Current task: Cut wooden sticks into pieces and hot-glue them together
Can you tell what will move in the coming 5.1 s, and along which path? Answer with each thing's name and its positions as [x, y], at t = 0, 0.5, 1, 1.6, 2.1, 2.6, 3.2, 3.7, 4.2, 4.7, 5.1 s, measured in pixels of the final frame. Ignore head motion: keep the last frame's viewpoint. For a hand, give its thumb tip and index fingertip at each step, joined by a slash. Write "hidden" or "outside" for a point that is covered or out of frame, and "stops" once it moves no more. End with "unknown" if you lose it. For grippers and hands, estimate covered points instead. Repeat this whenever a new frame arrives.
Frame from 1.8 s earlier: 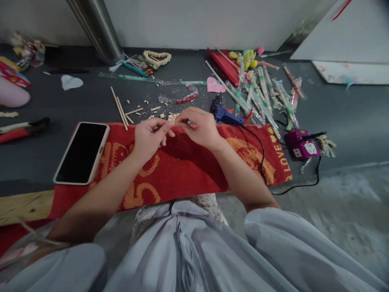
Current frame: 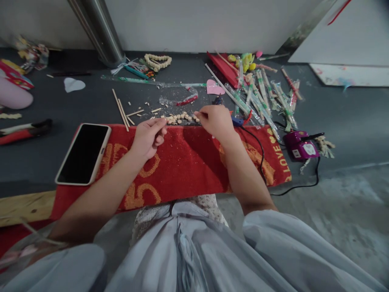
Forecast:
left hand: [169, 119]/[165, 125] [172, 126]/[171, 121] [174, 126]/[173, 124] [177, 123]/[173, 128] [178, 128]/[173, 130] [177, 128]/[172, 130] [180, 130]/[173, 132] [180, 128]/[172, 133] [178, 126]/[173, 130] [181, 129]/[175, 134] [147, 110]/[147, 114]
right hand: [196, 113]/[200, 121] [185, 122]/[182, 122] [177, 125]/[176, 120] [177, 127]/[173, 124] [177, 129]/[170, 124] [176, 129]/[173, 126] [175, 130]/[173, 129] [175, 131]/[174, 129] [175, 128]/[172, 126] [177, 126]/[174, 124] [178, 124]/[176, 123]

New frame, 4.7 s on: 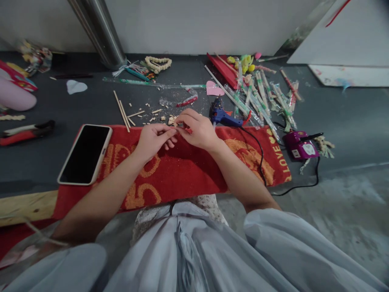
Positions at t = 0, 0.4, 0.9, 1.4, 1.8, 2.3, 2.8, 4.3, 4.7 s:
left hand: [181, 129]/[175, 135] [148, 111]/[147, 115] [147, 118]/[145, 125] [171, 124]/[172, 128] [176, 129]/[172, 129] [169, 124]/[170, 128] [176, 125]/[167, 131] [177, 133]/[172, 132] [176, 130]/[170, 131]
right hand: [177, 126]/[174, 125] [178, 125]/[176, 123] [178, 123]/[176, 121] [177, 124]/[173, 122] [175, 129]/[171, 125] [185, 120]/[187, 123] [178, 126]/[175, 123] [175, 131]/[171, 129] [199, 115]/[198, 115]

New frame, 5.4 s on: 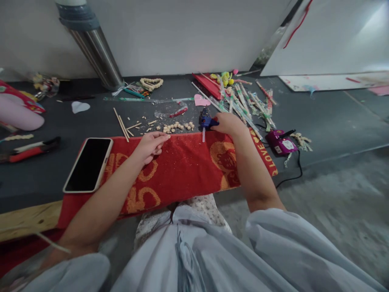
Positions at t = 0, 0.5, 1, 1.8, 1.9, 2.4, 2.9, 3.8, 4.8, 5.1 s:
blue hot glue gun: [208, 122] [215, 106] [196, 113] [195, 120] [195, 120] [195, 120] [196, 119] [197, 119] [203, 122] [204, 122]
small wooden stick-piece assembly: [170, 135] [170, 136] [165, 129] [165, 130] [164, 130] [165, 130] [165, 130] [165, 130] [170, 136] [170, 136]
left hand: [171, 138]/[167, 138] [171, 137]/[167, 138] [166, 132]/[163, 132] [167, 131]/[163, 131] [167, 131]/[163, 131] [166, 132]/[164, 131] [166, 132]/[164, 131] [166, 132]/[164, 131] [170, 139]/[169, 139] [170, 138]/[170, 139]
right hand: [212, 128]/[216, 121] [211, 110]/[210, 112] [197, 120]/[197, 128] [193, 128]/[197, 138] [193, 128]/[197, 139] [193, 129]/[198, 138] [194, 129]/[199, 138] [194, 128]/[198, 137] [210, 123]/[208, 117] [193, 118]/[191, 118]

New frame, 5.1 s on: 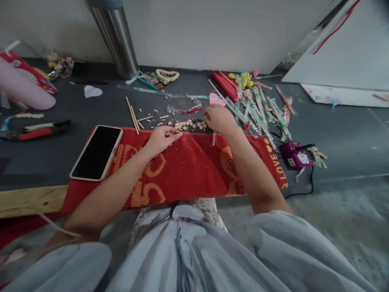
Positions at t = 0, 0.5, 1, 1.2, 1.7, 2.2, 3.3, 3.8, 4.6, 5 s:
small cut wooden piece: hidden hidden hidden [188, 124] [183, 127] stops
left hand: [181, 135]/[181, 136] [181, 136]/[181, 137] [181, 135]/[181, 136] [179, 131]/[178, 132] [179, 131]/[177, 129] [182, 132]/[177, 130] [182, 129]/[176, 128] [183, 130]/[177, 129] [183, 135]/[178, 133] [181, 132]/[176, 130]
right hand: [207, 117]/[204, 117] [197, 112]/[198, 109] [195, 114]/[193, 115] [191, 124]/[188, 124] [189, 133]/[182, 128] [189, 133]/[182, 129] [184, 129]/[183, 125] [183, 131]/[184, 126] [184, 131]/[182, 127] [184, 127]/[183, 129]

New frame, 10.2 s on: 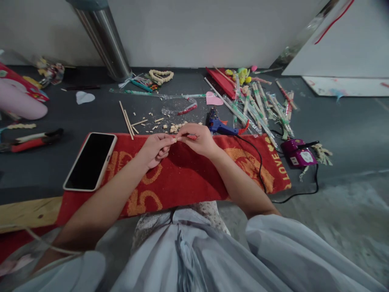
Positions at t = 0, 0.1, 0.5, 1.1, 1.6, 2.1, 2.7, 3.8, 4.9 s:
left hand: [180, 142]/[171, 143] [180, 141]/[171, 142] [180, 139]/[172, 141] [178, 140]/[173, 141] [178, 140]/[172, 141] [179, 140]/[172, 142] [178, 138]/[173, 139] [173, 137]/[173, 137] [173, 138]/[175, 134]

